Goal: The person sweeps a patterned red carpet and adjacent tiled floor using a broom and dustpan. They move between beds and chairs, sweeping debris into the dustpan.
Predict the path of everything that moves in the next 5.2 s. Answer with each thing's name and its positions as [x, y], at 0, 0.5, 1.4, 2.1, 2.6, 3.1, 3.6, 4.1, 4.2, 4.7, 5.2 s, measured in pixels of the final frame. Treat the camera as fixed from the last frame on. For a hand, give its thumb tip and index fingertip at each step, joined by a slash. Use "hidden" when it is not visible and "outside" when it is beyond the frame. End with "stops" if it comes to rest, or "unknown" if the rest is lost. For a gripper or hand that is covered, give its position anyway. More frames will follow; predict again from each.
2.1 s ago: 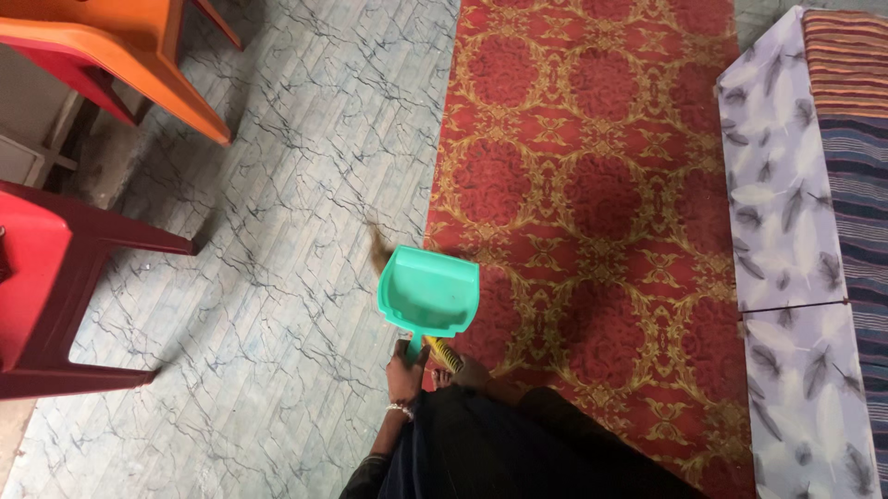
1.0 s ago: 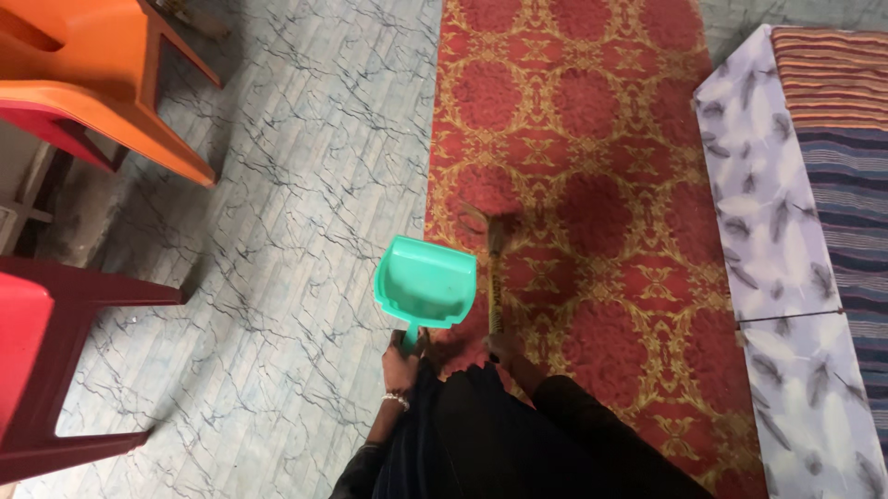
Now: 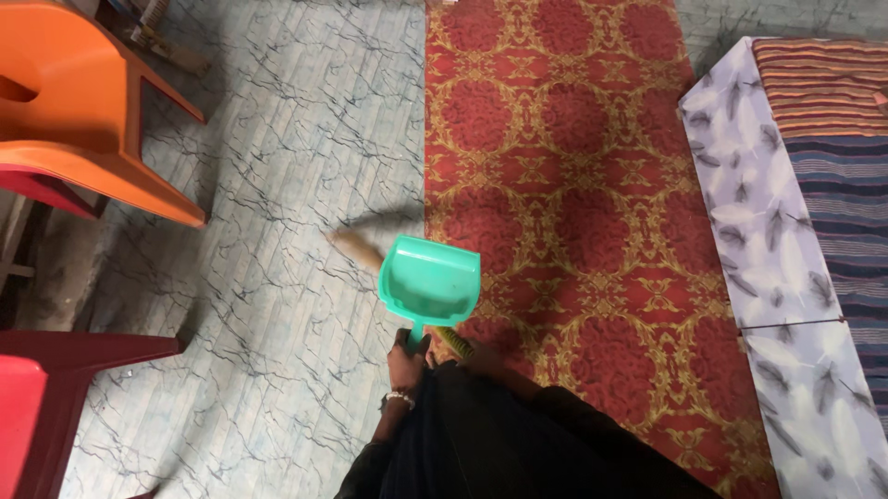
green plastic dustpan: [430, 284] [424, 278] [423, 269] [415, 277] [410, 286] [435, 278] [429, 260] [434, 236] [439, 228] [467, 196] [459, 187]
grass broom with yellow and black handle: [409, 295] [499, 277] [394, 296] [503, 264] [403, 299] [422, 272] [525, 245] [442, 257] [419, 254] [452, 205] [546, 175]
left hand: [427, 336]/[414, 332] [420, 331]/[408, 329] [421, 321]/[409, 320] [416, 328]/[404, 330] [413, 337]/[400, 338] [432, 328]/[423, 329] [427, 310]/[414, 309] [435, 284]/[423, 286] [440, 277]/[429, 278] [464, 242]/[450, 243] [461, 232]/[447, 233]
right hand: [448, 363]/[457, 329] [470, 344]/[485, 323] [447, 356]/[449, 337] [481, 327]/[490, 312] [453, 365]/[455, 342] [454, 342]/[458, 318] [493, 290]/[502, 280] [461, 312]/[463, 303] [460, 311]/[462, 302] [488, 261]/[491, 245] [509, 229]/[518, 218]

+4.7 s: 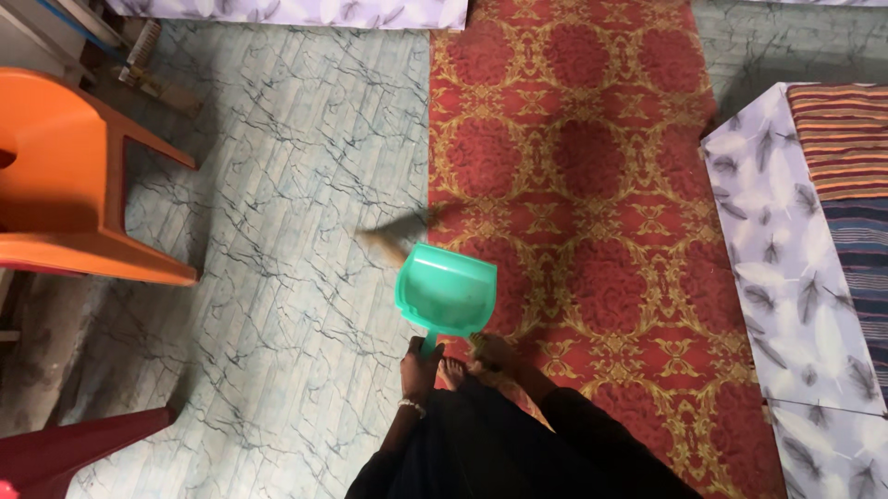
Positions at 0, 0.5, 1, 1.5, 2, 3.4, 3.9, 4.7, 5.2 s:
green plastic dustpan: [445, 292] [437, 280] [434, 270] [447, 260] [440, 262] [415, 250] [410, 241] [433, 249] [431, 251]
grass broom with yellow and black handle: [433, 290] [533, 255] [427, 289] [407, 277] [520, 232] [452, 228] [506, 202] [394, 264] [477, 218]
left hand: [441, 346]/[427, 345] [438, 332]/[424, 332] [438, 321]/[424, 322] [449, 311]/[437, 312] [443, 316]/[431, 315] [428, 299]/[416, 301] [409, 303]/[402, 288] [434, 297]/[419, 292] [435, 299]/[419, 296]
right hand: [470, 353]/[476, 331] [493, 315]/[504, 299] [452, 346]/[454, 319] [467, 339]/[463, 306] [498, 304]/[510, 284] [481, 286]/[487, 278] [488, 253]/[497, 251] [464, 318]/[460, 281] [495, 294]/[504, 271]

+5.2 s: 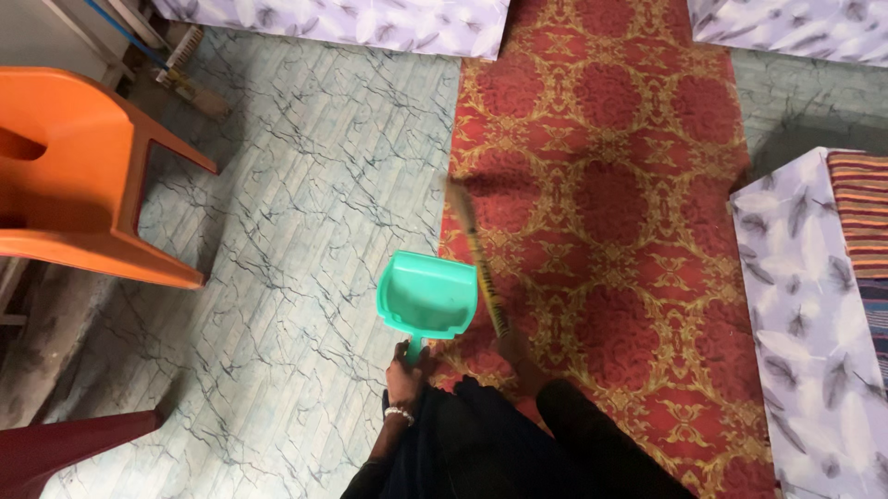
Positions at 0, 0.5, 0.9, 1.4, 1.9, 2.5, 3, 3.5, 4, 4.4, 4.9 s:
green plastic dustpan: [427, 297] [427, 290] [442, 265] [455, 256] [418, 245] [406, 215] [402, 191] [378, 215] [389, 221] [401, 231] [428, 282]
grass broom with yellow and black handle: [480, 263] [476, 291] [400, 297] [489, 249] [521, 246] [400, 245] [395, 204] [506, 227] [441, 246] [384, 268] [478, 276]
left hand: [426, 348]/[410, 342] [424, 341]/[412, 340] [438, 315]/[424, 313] [447, 306]/[433, 302] [410, 290]/[398, 290] [393, 258]/[382, 256] [388, 235]/[379, 233] [367, 259]/[357, 257] [378, 265]/[366, 263] [393, 278]/[383, 276] [428, 334]/[417, 330]
right hand: [490, 344]/[502, 320] [470, 350]/[475, 332] [455, 347]/[457, 332] [496, 307]/[502, 305] [486, 280]/[489, 285] [408, 300]/[418, 300] [427, 262]/[437, 263] [476, 279]/[479, 288] [433, 301]/[437, 302] [440, 316]/[445, 316] [498, 333]/[504, 336]

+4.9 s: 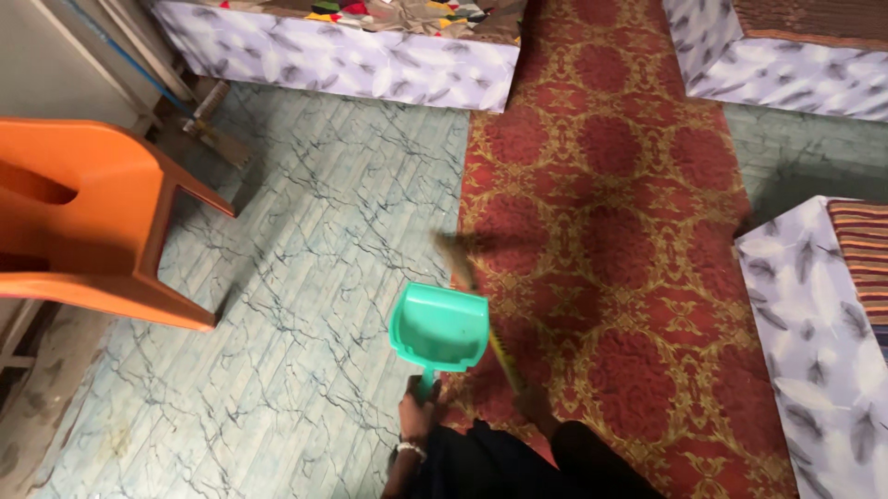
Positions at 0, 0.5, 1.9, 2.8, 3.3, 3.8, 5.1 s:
green plastic dustpan: [438, 328] [436, 345] [451, 349] [434, 335] [434, 340] [425, 347] [351, 360]
grass broom with yellow and black handle: [487, 322] [518, 332] [522, 321] [393, 361] [479, 321] [474, 346] [418, 336]
left hand: [438, 382]/[426, 378] [437, 409]/[410, 387] [451, 408]/[439, 398] [441, 392]/[427, 386] [442, 398]/[431, 394] [434, 403]/[421, 401] [357, 419]/[346, 417]
right hand: [507, 381]/[513, 384] [515, 395]/[522, 401] [533, 422]/[538, 411] [457, 413]/[448, 383] [498, 389]/[506, 369] [491, 409]/[492, 394] [426, 403]/[431, 392]

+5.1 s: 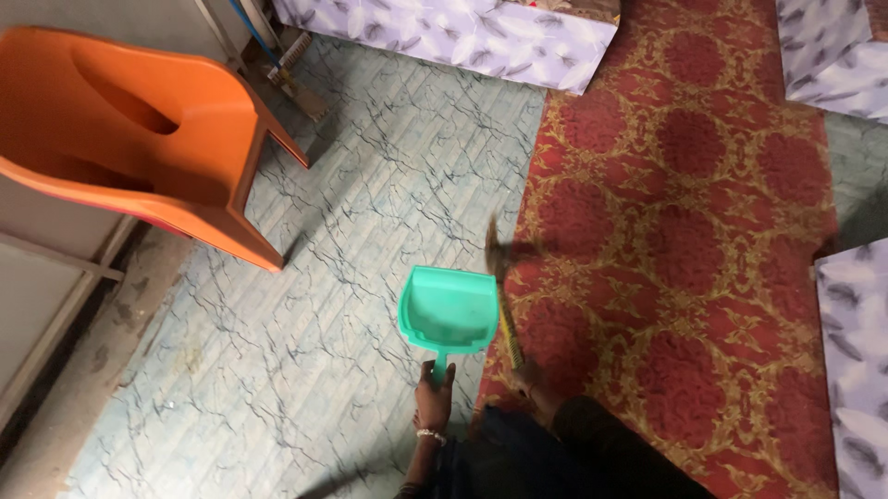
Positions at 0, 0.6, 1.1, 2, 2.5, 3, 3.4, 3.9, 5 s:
green plastic dustpan: [448, 312] [440, 284] [473, 269] [555, 248] [584, 227] [577, 227] [581, 224] [607, 216] [624, 142]
grass broom with yellow and black handle: [504, 302] [431, 299] [574, 283] [526, 264] [578, 247] [655, 251] [563, 257] [553, 214] [575, 186]
left hand: [452, 367]/[438, 364] [427, 335]/[417, 332] [455, 316]/[445, 313] [531, 289]/[521, 282] [560, 266]/[549, 259] [558, 267]/[546, 263] [564, 263]/[551, 259] [584, 254]/[572, 250] [599, 172]/[588, 169]
right hand: [507, 366]/[511, 358] [460, 376]/[467, 354] [537, 317]/[540, 324] [522, 326]/[537, 316] [579, 310]/[589, 318] [614, 286]/[625, 293] [569, 319]/[578, 311] [576, 300]/[581, 280] [578, 239]/[585, 232]

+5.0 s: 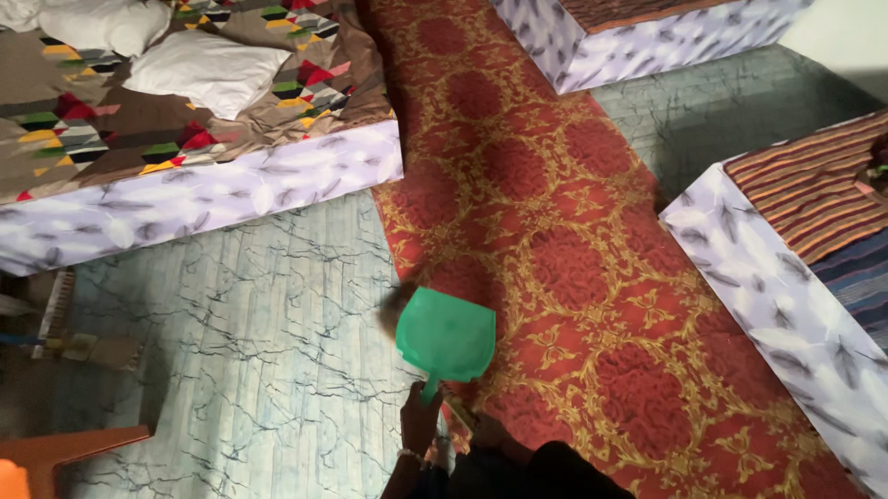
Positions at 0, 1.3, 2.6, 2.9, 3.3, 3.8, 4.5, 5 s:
green plastic dustpan: [445, 337] [405, 310] [374, 341] [371, 344] [381, 333] [368, 332] [367, 265] [352, 266]
grass broom with yellow and black handle: [427, 371] [434, 330] [402, 329] [361, 386] [361, 352] [408, 296] [335, 310] [391, 230]
left hand: [441, 391]/[429, 385] [398, 357]/[389, 356] [381, 390]/[370, 392] [380, 394]/[369, 394] [388, 381]/[376, 382] [380, 379]/[369, 382] [379, 304]/[368, 308] [374, 301]/[365, 308]
right hand: [463, 437]/[464, 414] [446, 394]/[455, 367] [436, 381]/[434, 361] [424, 426]/[422, 406] [430, 405]/[431, 379] [437, 350]/[436, 327] [414, 328]/[404, 311] [422, 267]/[422, 254]

